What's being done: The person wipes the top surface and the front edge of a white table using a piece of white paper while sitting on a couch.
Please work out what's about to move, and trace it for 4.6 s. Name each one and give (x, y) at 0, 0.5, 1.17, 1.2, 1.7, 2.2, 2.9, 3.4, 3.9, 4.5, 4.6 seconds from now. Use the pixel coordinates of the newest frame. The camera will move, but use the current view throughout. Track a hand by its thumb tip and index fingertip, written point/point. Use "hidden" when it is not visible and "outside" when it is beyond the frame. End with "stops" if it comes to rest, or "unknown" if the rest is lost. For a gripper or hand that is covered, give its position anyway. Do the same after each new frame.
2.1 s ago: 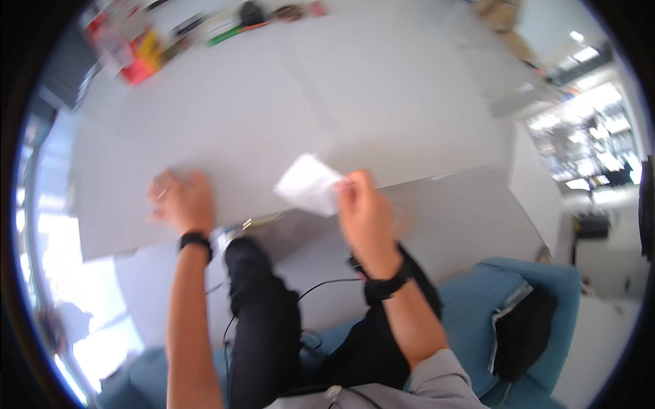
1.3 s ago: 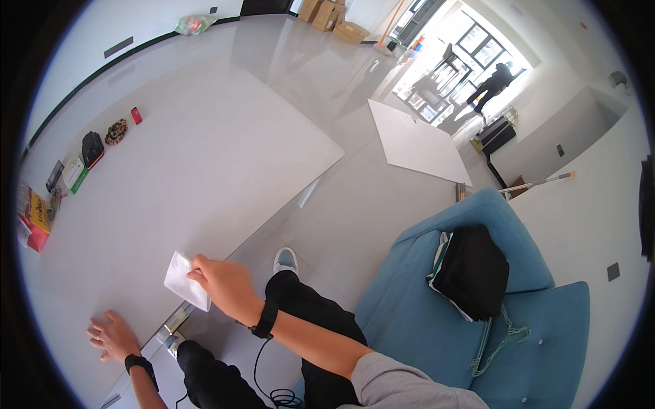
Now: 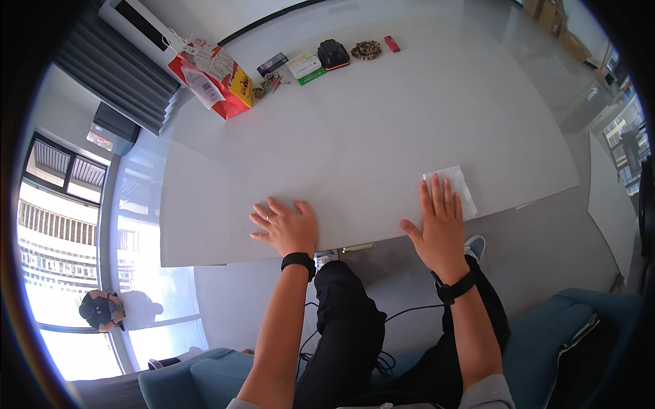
right hand: (405, 220)/(428, 181) (408, 208)/(427, 169) (460, 191)/(470, 177) (461, 191)/(470, 180) (468, 191)/(472, 179) (431, 200)/(433, 178) unknown

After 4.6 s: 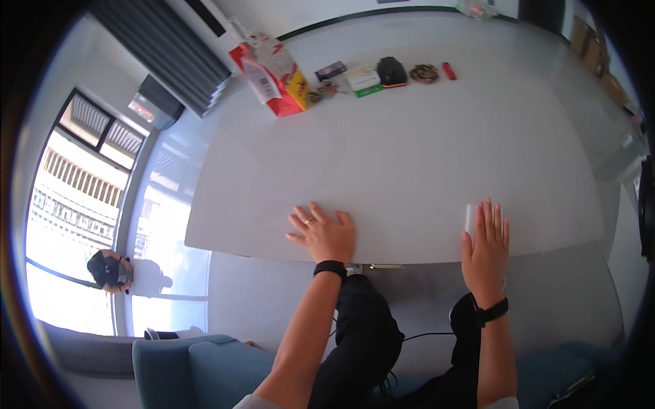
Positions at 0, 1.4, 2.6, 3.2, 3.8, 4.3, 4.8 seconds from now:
folded white paper tissue: (483, 227) (545, 227) (465, 237) (554, 229) (493, 237) (472, 241) (550, 228)
right hand: (469, 237)/(486, 208) (529, 233)/(540, 214) (455, 250)/(455, 225) (545, 233)/(552, 216) (471, 251)/(476, 225) (454, 254)/(460, 226) (533, 231)/(544, 214)

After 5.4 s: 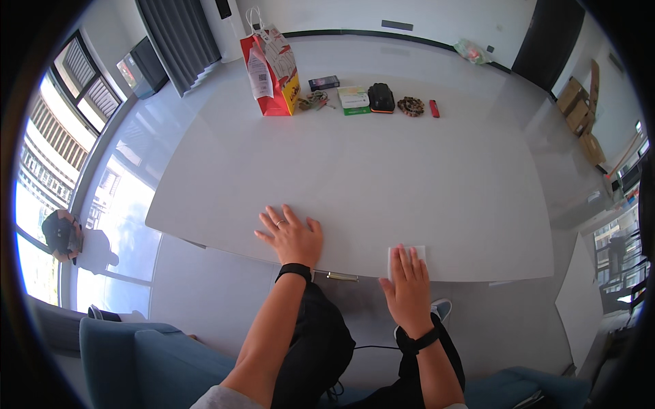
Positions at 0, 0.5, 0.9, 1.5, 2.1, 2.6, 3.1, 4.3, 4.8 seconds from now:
folded white paper tissue: (407, 263) (491, 259) (406, 262) (489, 258) (412, 255) (434, 251) (387, 262) hidden (425, 254)
right hand: (386, 279)/(398, 251) (471, 262)/(491, 248) (374, 276)/(394, 246) (465, 258)/(488, 245) (413, 262)/(424, 239) (397, 266)/(418, 239) (364, 279)/(383, 248) unknown

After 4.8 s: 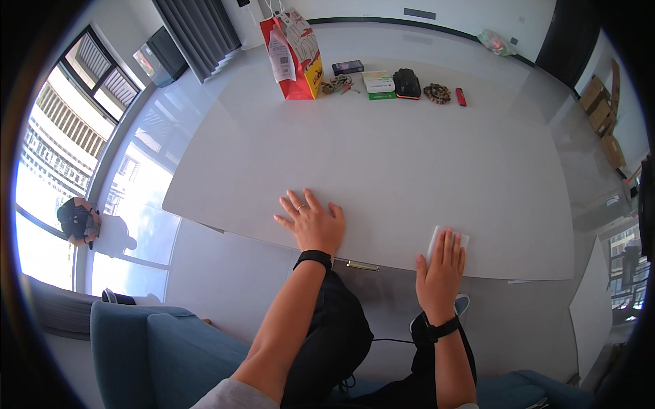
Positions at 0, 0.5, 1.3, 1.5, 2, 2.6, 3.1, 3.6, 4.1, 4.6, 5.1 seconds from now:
folded white paper tissue: (448, 246) (410, 257) (505, 247) (486, 250) (436, 253) (405, 229) (388, 174) (424, 137) (548, 222) (520, 260) (473, 243)
right hand: (418, 257)/(442, 232) (390, 282)/(401, 245) (480, 253)/(505, 237) (455, 258)/(484, 235) (408, 274)/(427, 241) (374, 252)/(395, 212) (361, 192)/(380, 160) (416, 146)/(428, 130) (540, 225)/(550, 218) (492, 277)/(516, 247) (439, 285)/(468, 225)

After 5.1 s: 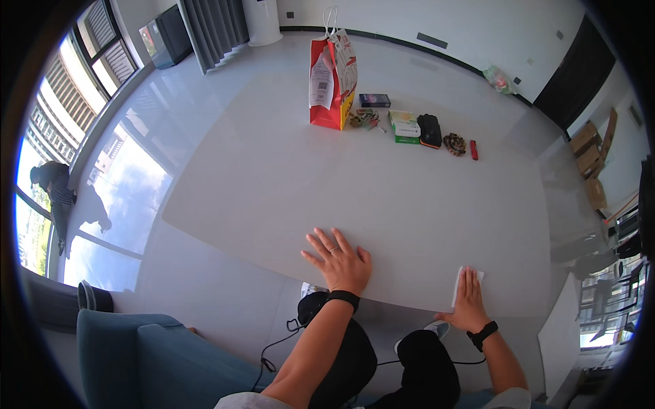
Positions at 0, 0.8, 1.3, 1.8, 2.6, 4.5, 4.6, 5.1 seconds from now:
folded white paper tissue: (468, 285) (466, 279) (466, 278) (466, 278) (466, 277) (486, 199) (490, 200) (535, 258)
right hand: (435, 318)/(465, 270) (439, 317)/(465, 265) (440, 315)/(464, 264) (440, 315)/(465, 264) (438, 317)/(464, 264) (478, 206)/(490, 194) (486, 208)/(496, 197) (523, 260)/(535, 256)

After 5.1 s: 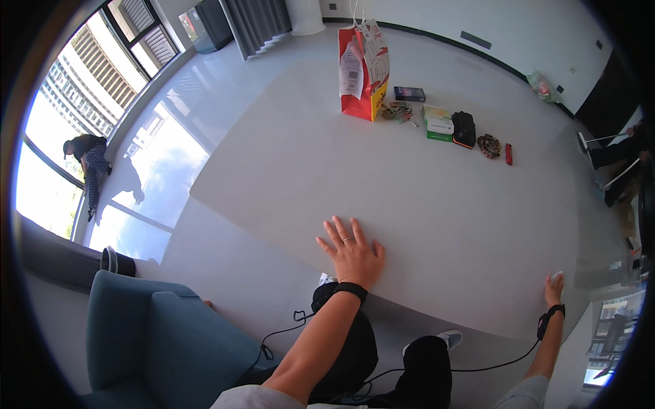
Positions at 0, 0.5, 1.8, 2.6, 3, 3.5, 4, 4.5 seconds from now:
folded white paper tissue: (557, 280) (548, 309) (436, 279) (509, 228) (555, 282) (559, 314) (555, 328) (542, 333)
right hand: (545, 280)/(557, 277) (538, 302)/(551, 302) (407, 290)/(430, 260) (498, 238)/(517, 222) (544, 281)/(560, 276) (547, 308)/(564, 307) (546, 324)/(559, 322) (532, 327)/(546, 325)

